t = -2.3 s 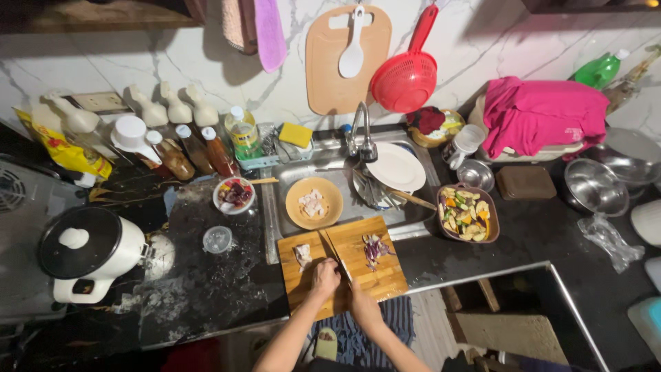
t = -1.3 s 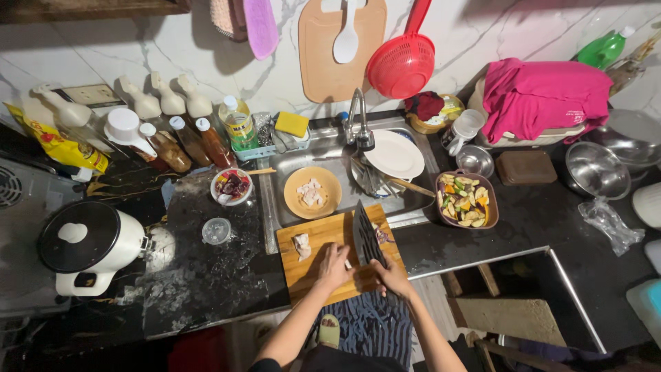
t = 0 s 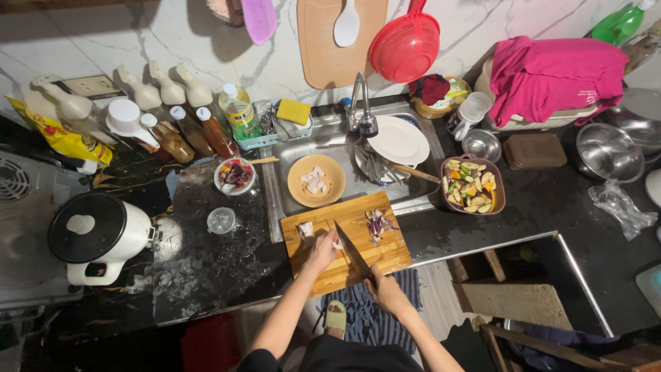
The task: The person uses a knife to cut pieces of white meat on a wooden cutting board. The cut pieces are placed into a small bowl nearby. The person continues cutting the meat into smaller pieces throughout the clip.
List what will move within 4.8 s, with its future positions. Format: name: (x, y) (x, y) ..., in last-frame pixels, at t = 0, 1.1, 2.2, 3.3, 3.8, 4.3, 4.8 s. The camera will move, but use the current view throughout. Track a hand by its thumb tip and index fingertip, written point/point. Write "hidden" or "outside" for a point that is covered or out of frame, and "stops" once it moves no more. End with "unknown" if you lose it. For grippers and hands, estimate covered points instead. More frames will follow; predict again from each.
large kitchen knife: (353, 254) (343, 249) (378, 253) (367, 254) (346, 246) (341, 242) (341, 232)
larger chunk of white meat: (306, 230) (306, 230) (306, 230) (332, 233) (332, 235) (332, 238) (332, 246)
left hand: (333, 245)/(335, 237) (339, 252)/(335, 250) (314, 219)/(322, 209) (330, 237)/(324, 220) (333, 239)/(333, 234) (331, 240)/(330, 236) (333, 246)/(329, 241)
right hand: (366, 280)/(372, 274) (355, 276)/(361, 270) (383, 279)/(390, 276) (375, 278)/(381, 273) (359, 274)/(364, 263) (361, 274)/(360, 263) (356, 255)/(359, 251)

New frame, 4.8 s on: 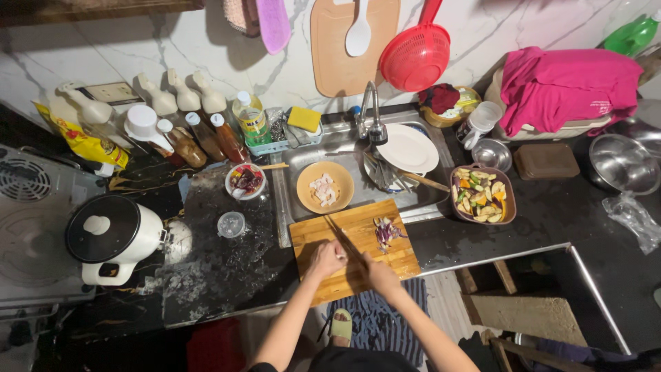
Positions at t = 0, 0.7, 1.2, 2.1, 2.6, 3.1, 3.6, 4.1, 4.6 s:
large kitchen knife: (349, 243) (374, 247) (380, 245) (345, 240) (373, 246) (377, 256) (364, 262) (349, 261) (350, 259)
left hand: (341, 256)/(337, 252) (357, 236)/(366, 230) (350, 230)/(350, 232) (338, 239)/(340, 236) (348, 233)/(349, 230) (344, 266)/(340, 250) (336, 252)/(334, 242) (338, 254)/(338, 250) (338, 254)/(337, 253)
right hand: (364, 266)/(367, 263) (382, 268)/(382, 268) (386, 268)/(388, 269) (356, 266)/(360, 261) (378, 268)/(380, 265) (382, 280)/(387, 277) (374, 287)/(379, 282) (361, 289)/(368, 285) (363, 288)/(365, 276)

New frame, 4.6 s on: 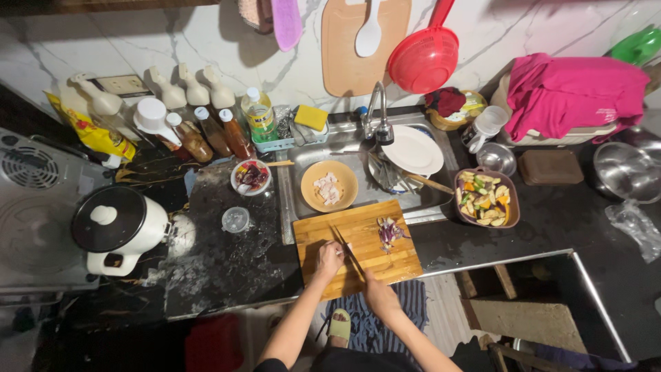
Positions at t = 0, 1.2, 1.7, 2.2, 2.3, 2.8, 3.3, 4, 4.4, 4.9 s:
large kitchen knife: (353, 256) (364, 255) (349, 242) (358, 254) (358, 254) (356, 257) (349, 249) (378, 249) (381, 251) (373, 260)
larger chunk of white meat: (341, 249) (346, 246) (340, 245) (344, 246) (345, 246) (341, 246) (339, 245) (347, 243) (328, 261) (344, 253)
left hand: (341, 251)/(341, 249) (348, 243)/(347, 240) (344, 244)/(343, 245) (345, 248)/(343, 245) (345, 248)/(343, 245) (349, 242)/(343, 245) (341, 243)/(340, 242) (351, 238)/(353, 234) (327, 229)/(327, 227) (344, 248)/(347, 240)
right hand: (366, 286)/(368, 274) (374, 282)/(380, 275) (361, 268)/(366, 263) (370, 277)/(377, 272) (372, 277)/(378, 273) (367, 282)/(374, 274) (363, 273)/(366, 266) (387, 271)/(387, 272) (389, 275)/(389, 276) (379, 282)/(381, 283)

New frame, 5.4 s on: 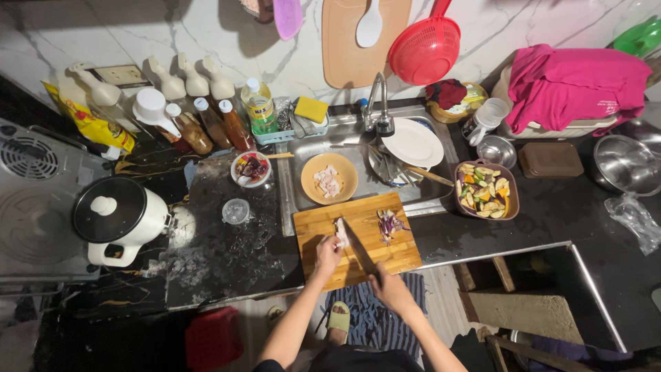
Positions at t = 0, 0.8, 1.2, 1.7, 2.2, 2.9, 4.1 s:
large kitchen knife: (360, 251) (343, 239) (341, 229) (343, 234) (344, 239) (341, 234) (338, 236)
right hand: (372, 276)/(377, 268) (352, 270)/(358, 264) (349, 259)/(355, 254) (345, 269)/(356, 259) (351, 266)/(356, 259) (353, 261)/(355, 254) (353, 265)/(354, 252)

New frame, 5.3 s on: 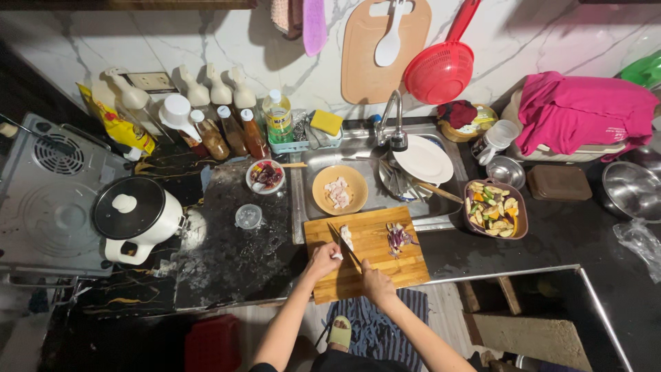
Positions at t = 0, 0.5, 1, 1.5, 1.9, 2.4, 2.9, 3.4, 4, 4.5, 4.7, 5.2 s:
large kitchen knife: (347, 248) (359, 252) (344, 260) (336, 252) (330, 244) (333, 244) (334, 246) (334, 246) (336, 253) (336, 251) (335, 245) (331, 241)
left hand: (339, 259)/(338, 253) (335, 252)/(332, 245) (334, 251)/(331, 249) (329, 252)/(330, 250) stops
right hand: (367, 278)/(367, 270) (370, 277)/(376, 272) (355, 289)/(362, 281) (349, 286)/(353, 279) (337, 275)/(344, 272) (339, 275)/(346, 264) (339, 276)/(345, 265) (340, 274)/(346, 266) (338, 283)/(347, 275) (338, 281)/(346, 273) (336, 274)/(343, 269) (336, 269)/(341, 264)

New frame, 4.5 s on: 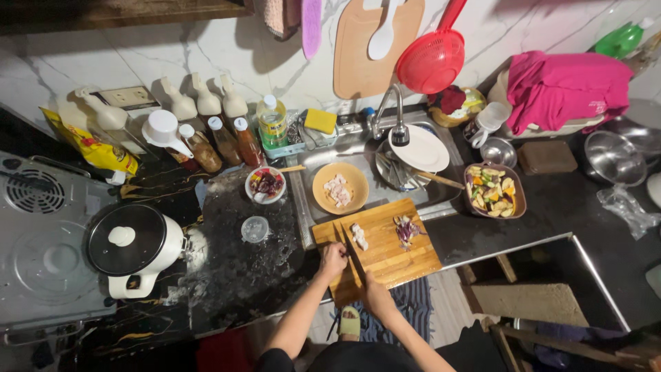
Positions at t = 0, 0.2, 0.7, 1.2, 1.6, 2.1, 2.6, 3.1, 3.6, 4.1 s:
large kitchen knife: (353, 255) (351, 250) (347, 246) (352, 259) (356, 265) (361, 261) (379, 260) (368, 267) (381, 269) (359, 270)
larger chunk of white meat: (344, 253) (344, 255) (344, 255) (344, 255) (342, 252) (342, 254) (345, 251) (352, 240) (345, 252) (341, 254)
left hand: (345, 253)/(344, 252) (346, 254)/(345, 253) (345, 256)/(345, 253) (346, 253)/(344, 252) (346, 253)/(344, 252) (345, 256)/(342, 252) (337, 247)/(345, 246) (353, 230)/(357, 232) (346, 250)/(348, 245) (343, 257)/(340, 252)
right hand: (360, 285)/(366, 275) (357, 278)/(362, 272) (356, 273)/(360, 267) (364, 290)/(367, 282) (368, 291)/(372, 283) (370, 282)/(375, 276) (388, 285)/(387, 278) (376, 285)/(380, 281) (390, 297)/(393, 293) (373, 297)/(377, 290)

